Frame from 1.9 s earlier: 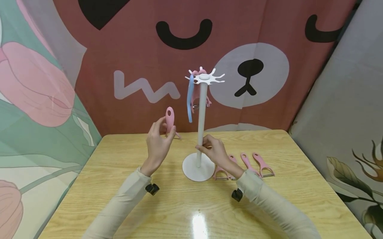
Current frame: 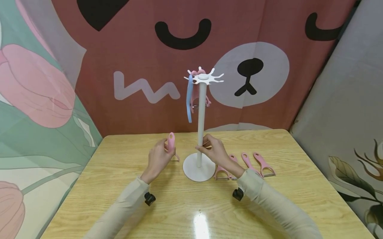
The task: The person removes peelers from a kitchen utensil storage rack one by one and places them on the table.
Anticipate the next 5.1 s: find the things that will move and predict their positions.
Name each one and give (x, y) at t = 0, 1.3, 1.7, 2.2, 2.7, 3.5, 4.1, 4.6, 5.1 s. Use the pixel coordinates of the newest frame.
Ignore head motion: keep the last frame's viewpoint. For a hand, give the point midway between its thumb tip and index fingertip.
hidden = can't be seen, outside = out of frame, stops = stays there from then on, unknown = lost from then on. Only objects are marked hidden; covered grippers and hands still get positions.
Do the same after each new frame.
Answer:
pink peeler: (171, 146) (177, 169) stops
left hand: (173, 144) (178, 168) (178, 169) (178, 168) (177, 163) (178, 155) (180, 151) (181, 147) (181, 144)

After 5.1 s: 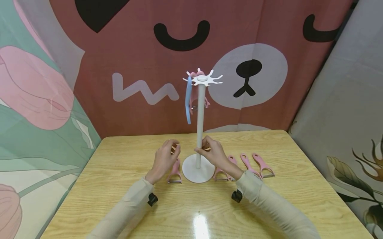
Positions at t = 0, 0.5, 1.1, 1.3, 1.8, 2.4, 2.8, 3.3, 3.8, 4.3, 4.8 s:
left hand: (181, 145) (181, 141) (181, 134) (181, 129) (182, 119) (185, 106) (188, 104) (190, 107) (189, 106) (188, 104) (184, 105)

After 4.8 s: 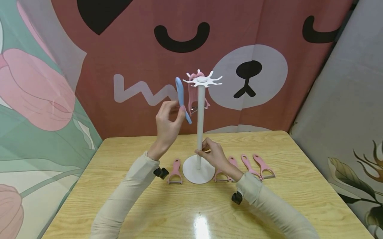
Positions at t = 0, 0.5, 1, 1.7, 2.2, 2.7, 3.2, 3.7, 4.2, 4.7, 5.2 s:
blue peeler: (181, 101) (178, 105) (175, 110) (170, 117) (169, 124) (167, 127) (163, 130) (162, 136) (162, 145) (163, 152) (162, 160)
left hand: (184, 106) (180, 110) (179, 114) (174, 121) (171, 128) (169, 131) (166, 134) (165, 140) (164, 149) (164, 157) (163, 165)

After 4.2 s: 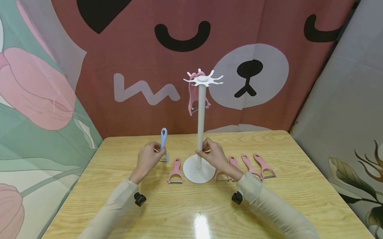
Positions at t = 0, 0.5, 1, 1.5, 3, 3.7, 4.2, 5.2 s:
blue peeler: (163, 144) (164, 152) (162, 159) (163, 165) (162, 170) stops
left hand: (164, 149) (164, 156) (163, 164) (163, 171) (160, 169) (164, 158) (168, 153) (176, 131)

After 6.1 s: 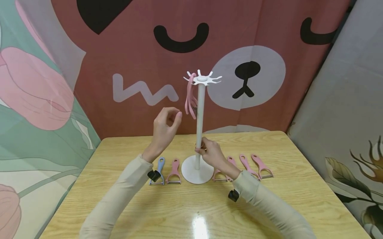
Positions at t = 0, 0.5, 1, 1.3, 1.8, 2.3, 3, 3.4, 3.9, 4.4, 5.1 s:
pink peeler: (189, 97) (189, 97) (190, 97) (190, 97) (190, 97) (187, 94) (180, 97) (176, 104) (175, 108) (171, 116) (166, 123)
left hand: (182, 113) (188, 103) (190, 100) (192, 100) (192, 98) (189, 95) (181, 98) (177, 103) (176, 108) (173, 115) (167, 124)

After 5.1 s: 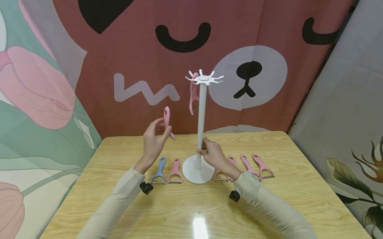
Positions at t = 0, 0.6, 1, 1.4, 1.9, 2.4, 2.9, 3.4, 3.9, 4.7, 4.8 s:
pink peeler: (167, 123) (162, 128) (160, 132) (158, 137) (154, 142) (149, 151) (146, 162) (146, 168) (147, 169) stops
left hand: (169, 124) (164, 128) (162, 132) (160, 136) (157, 142) (151, 150) (148, 160) (146, 170) (146, 171) (149, 159) (150, 158)

